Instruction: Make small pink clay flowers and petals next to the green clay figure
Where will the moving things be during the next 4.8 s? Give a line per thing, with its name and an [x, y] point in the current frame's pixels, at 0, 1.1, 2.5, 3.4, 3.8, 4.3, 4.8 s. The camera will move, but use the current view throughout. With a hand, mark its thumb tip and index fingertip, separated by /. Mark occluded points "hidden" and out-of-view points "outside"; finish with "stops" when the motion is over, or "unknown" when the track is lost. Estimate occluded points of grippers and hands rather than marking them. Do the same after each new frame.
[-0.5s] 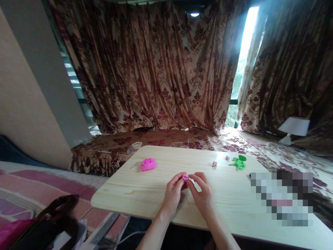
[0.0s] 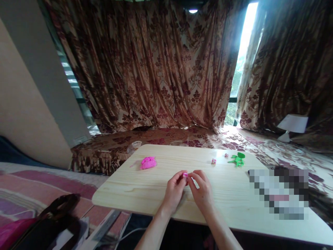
right hand: [190, 179]/[187, 176] [190, 179]/[187, 177] [192, 180]/[188, 173] [192, 181]/[186, 173] [196, 178]/[192, 170] [192, 181]/[186, 174] [196, 178]/[191, 171]

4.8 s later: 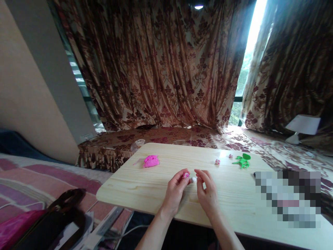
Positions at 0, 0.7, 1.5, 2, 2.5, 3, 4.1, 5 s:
pink and white clay ball: [186, 175] [184, 174] [185, 176] [186, 177] hidden hidden [227, 161] [228, 160]
left hand: [188, 177]/[188, 170] [182, 174]/[183, 168] [182, 169]/[188, 160] [178, 164]/[190, 159] [176, 162]/[188, 155] [185, 165]/[192, 160] [184, 160]/[186, 157] [201, 173]/[201, 169]
right hand: [200, 178]/[195, 171] [203, 176]/[199, 170] [183, 181]/[181, 164] [184, 182]/[179, 168] [179, 191]/[172, 174] [182, 177]/[179, 162] [229, 163]/[225, 157] [213, 163]/[209, 160]

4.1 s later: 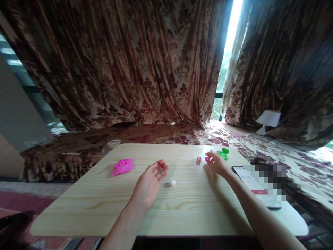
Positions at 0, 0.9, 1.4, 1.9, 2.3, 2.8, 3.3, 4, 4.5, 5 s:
pink and white clay ball: [207, 160] [207, 161] [207, 161] [207, 161] [206, 160] [193, 149] [174, 150] [178, 153] stops
small white clay ball: [173, 183] hidden hidden hidden [164, 167] [164, 172] hidden hidden hidden hidden
left hand: [159, 165]/[162, 162] [179, 178]/[180, 173] [167, 170]/[179, 164] [168, 168]/[178, 162] [168, 171]/[171, 163] [171, 154]/[172, 148] [174, 154]/[175, 152] [179, 158]/[179, 154] stops
right hand: [209, 161]/[206, 155] [192, 164]/[188, 161] [169, 173]/[173, 159] [159, 185]/[162, 165] [204, 159]/[204, 151] [196, 150]/[194, 147] [181, 157]/[180, 150] [183, 160]/[181, 158] [184, 161]/[182, 160] [185, 159]/[183, 156]

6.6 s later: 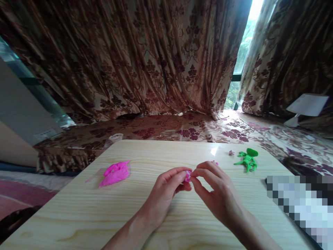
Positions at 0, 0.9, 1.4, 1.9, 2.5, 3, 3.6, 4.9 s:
pink and white clay ball: [187, 176] [189, 174] [190, 178] [187, 173] [189, 178] [186, 172] [183, 172] [174, 169]
tiny pink clay piece: hidden hidden hidden hidden hidden [203, 168] [196, 174] [188, 197]
left hand: [185, 174]/[193, 170] [190, 177]/[190, 170] [193, 181]/[194, 175] [185, 174]/[188, 167] [190, 177]/[194, 171] [183, 173]/[186, 165] [183, 174]/[186, 166] [171, 164]/[179, 164]
right hand: [195, 180]/[191, 179] [196, 176]/[194, 176] [199, 179]/[197, 181] [201, 177]/[196, 163] [197, 178]/[194, 179] [207, 166]/[204, 164] [199, 174]/[196, 171] [191, 189]/[187, 191]

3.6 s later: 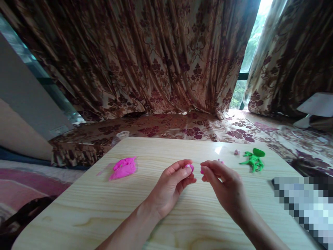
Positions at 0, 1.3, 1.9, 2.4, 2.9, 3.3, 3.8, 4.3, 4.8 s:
pink and white clay ball: [189, 168] [180, 165] [187, 167] [187, 167] [188, 166] [188, 166] [182, 163] [178, 163] [178, 164]
tiny pink clay piece: [202, 170] [194, 193] [196, 193] [196, 193] [196, 193] [196, 193] [196, 193] [197, 187] [197, 182]
left hand: [190, 170]/[192, 163] [178, 160]/[185, 161] [183, 166]/[187, 159] [183, 165]/[191, 164] [184, 165]/[192, 165] [185, 166]/[191, 161] [181, 163]/[185, 161] [177, 161]/[182, 158] [176, 160]/[185, 159]
right hand: [205, 171]/[203, 168] [196, 185]/[193, 187] [202, 176]/[196, 171] [202, 177]/[194, 167] [203, 176]/[195, 164] [200, 181]/[190, 171] [202, 180]/[198, 181] [200, 183]/[199, 187] [200, 174]/[196, 171]

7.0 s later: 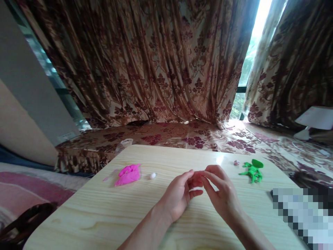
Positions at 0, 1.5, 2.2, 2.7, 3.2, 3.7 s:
left hand: [194, 172]/[203, 175] [181, 161]/[198, 161] [179, 160]/[196, 160] [174, 158]/[191, 157] [179, 159]/[196, 161] [180, 161]/[195, 164]
right hand: [204, 179]/[198, 173] [196, 185]/[191, 166] [193, 189]/[188, 169] [189, 193]/[184, 172] [189, 193]/[183, 173] [197, 186]/[189, 170]

